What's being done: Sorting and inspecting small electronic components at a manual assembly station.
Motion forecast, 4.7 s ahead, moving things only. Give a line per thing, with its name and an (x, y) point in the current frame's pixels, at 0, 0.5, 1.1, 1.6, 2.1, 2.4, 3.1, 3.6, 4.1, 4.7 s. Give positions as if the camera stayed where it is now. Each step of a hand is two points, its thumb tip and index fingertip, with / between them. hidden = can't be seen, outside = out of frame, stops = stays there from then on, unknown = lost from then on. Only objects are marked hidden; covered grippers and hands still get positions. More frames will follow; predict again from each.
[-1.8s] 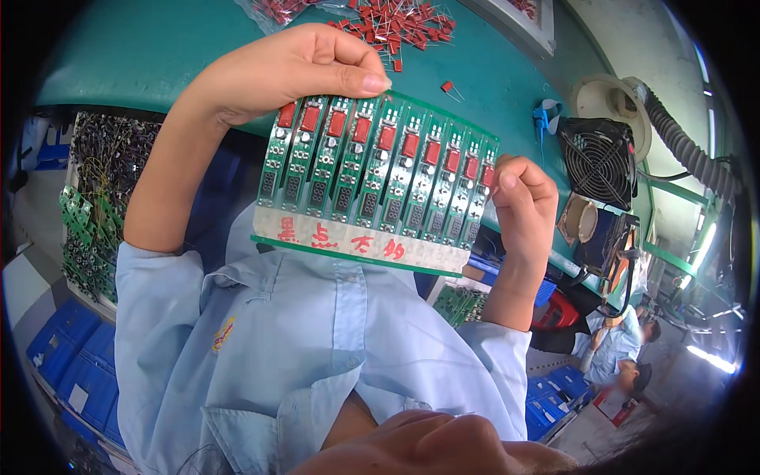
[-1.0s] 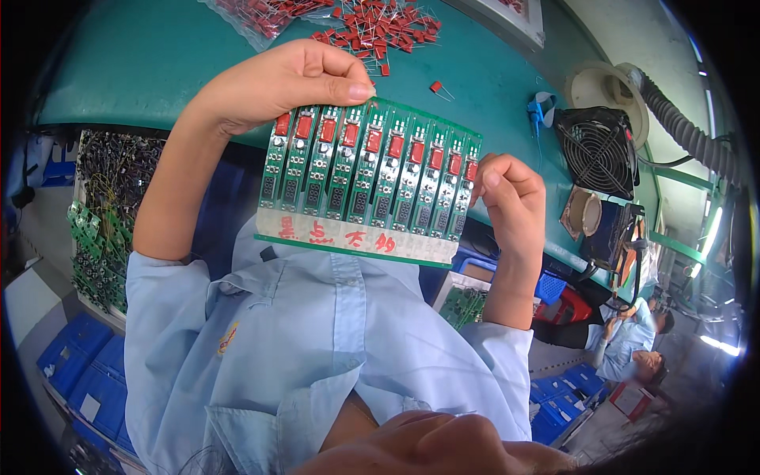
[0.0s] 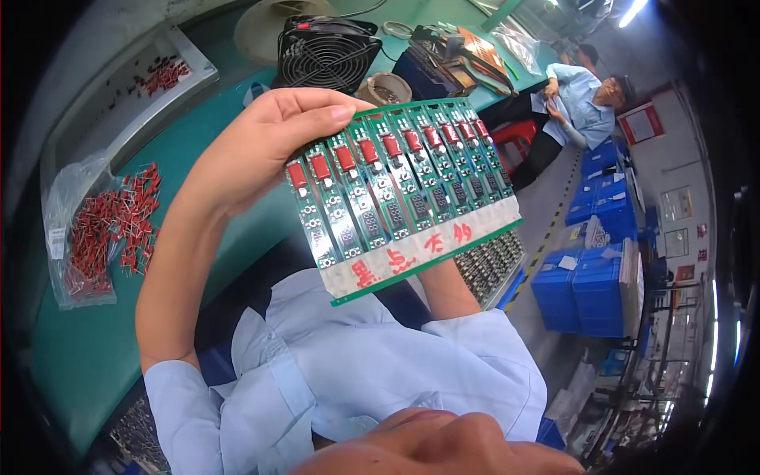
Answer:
green circuit board panel: (404, 196) (397, 180) (377, 206) (362, 212) (357, 221) (350, 227) (340, 222) (183, 286) (92, 394) (68, 343)
left hand: (337, 117)/(360, 117) (333, 114)/(355, 111) (314, 146)/(337, 136) (307, 164)/(325, 156) (324, 180)/(333, 175) (315, 187)/(326, 180) (299, 192)/(312, 184) (126, 304)/(129, 279) (101, 440)/(93, 430) (83, 383)/(75, 362)
right hand: (407, 165)/(384, 144) (398, 182)/(387, 159) (494, 170)/(455, 185) (452, 155)/(443, 160) (402, 178)/(405, 183) (395, 182)/(397, 186) (390, 169)/(392, 171) (321, 173)/(327, 171) (184, 164)/(184, 167) (157, 244)/(149, 236)

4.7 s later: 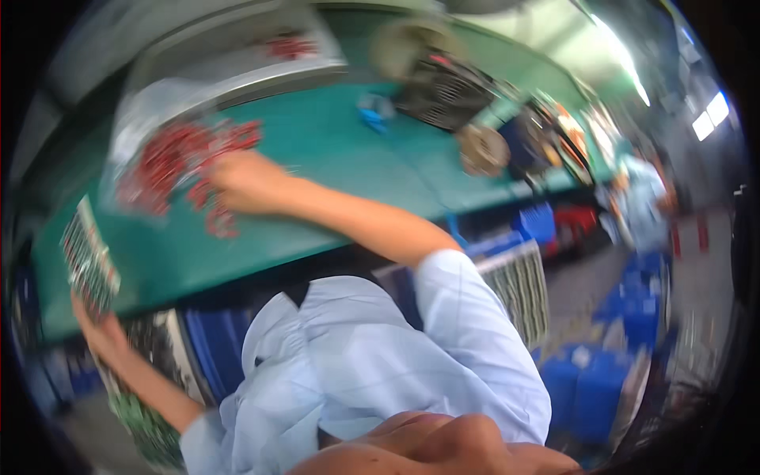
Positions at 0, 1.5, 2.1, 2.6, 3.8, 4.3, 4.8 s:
red film capacitor: (257, 179) (257, 179) (259, 187) hidden (288, 183) (289, 179) (254, 194)
left hand: (92, 300)/(91, 278) (233, 250)/(238, 234) (238, 202)/(240, 186) (261, 204)/(262, 194) (222, 228)/(225, 220) (217, 197)/(220, 193) (245, 215)/(241, 213)
right hand: (217, 200)/(211, 191) (451, 129)/(442, 133) (487, 123)/(472, 121) (477, 188)/(468, 183) (288, 189)/(289, 190) (288, 185)/(290, 187) (256, 200)/(252, 197)

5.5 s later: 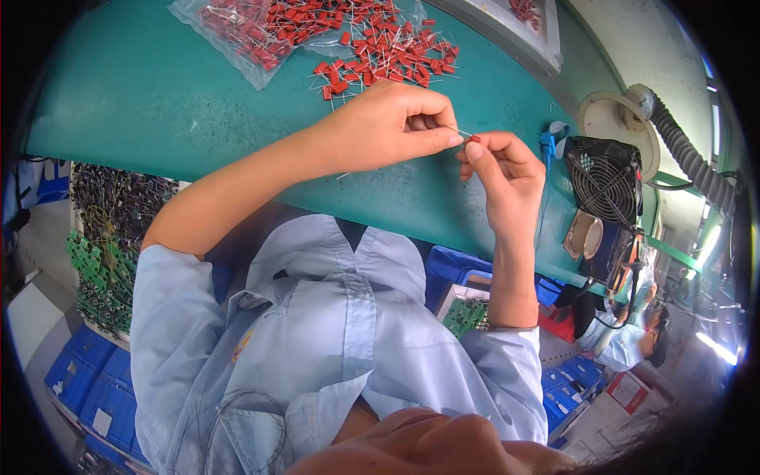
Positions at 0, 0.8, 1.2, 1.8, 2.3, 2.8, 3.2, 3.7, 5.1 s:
red film capacitor: hidden hidden hidden hidden (400, 113) (397, 115) (441, 150) (444, 148) (442, 136)
left hand: (433, 141)/(428, 144) (423, 103)/(432, 94) (433, 101)/(445, 95) (415, 92)/(424, 95) (386, 38)/(395, 32) (388, 36)/(393, 32) (385, 44)/(388, 43) (393, 55)/(395, 53) (389, 60)/(388, 55)
right hand: (459, 149)/(459, 146) (477, 147)/(482, 154) (476, 151)/(485, 156) (473, 149)/(478, 153) (547, 8)/(549, 8) (399, 115)/(404, 113) (435, 149)/(432, 141) (442, 153)/(437, 147) (446, 146)/(443, 136)

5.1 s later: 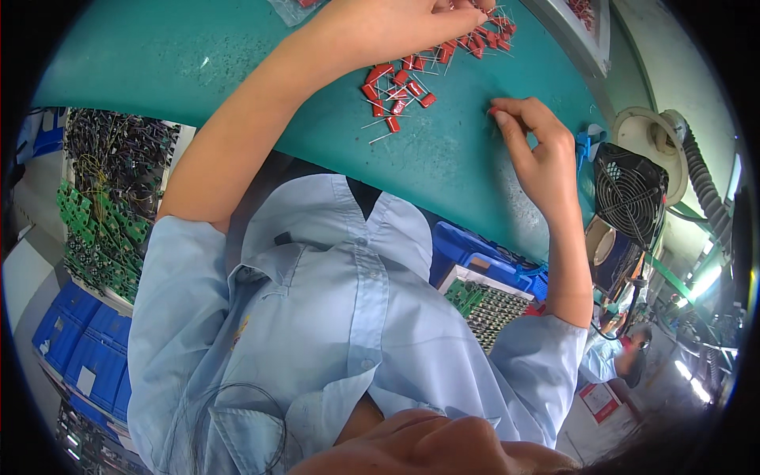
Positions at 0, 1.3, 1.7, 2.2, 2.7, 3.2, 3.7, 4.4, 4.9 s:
red film capacitor: (427, 101) (427, 101) (427, 101) (439, 106) (495, 125) (486, 123) (482, 120) hidden hidden
left hand: (453, 18)/(450, 15) (442, 17)/(437, 18) (443, 4)/(439, 6) outside/(444, 2) outside (451, 12)/(454, 6) (481, 3)/(482, 1) outside outside
right hand: (492, 123)/(490, 111) (499, 111)/(498, 106) (593, 10)/(594, 13) (433, 111)/(429, 97) (486, 129)/(487, 133) (477, 126)/(482, 127) (473, 123)/(479, 127) (585, 19)/(591, 15) (498, 52)/(501, 45)

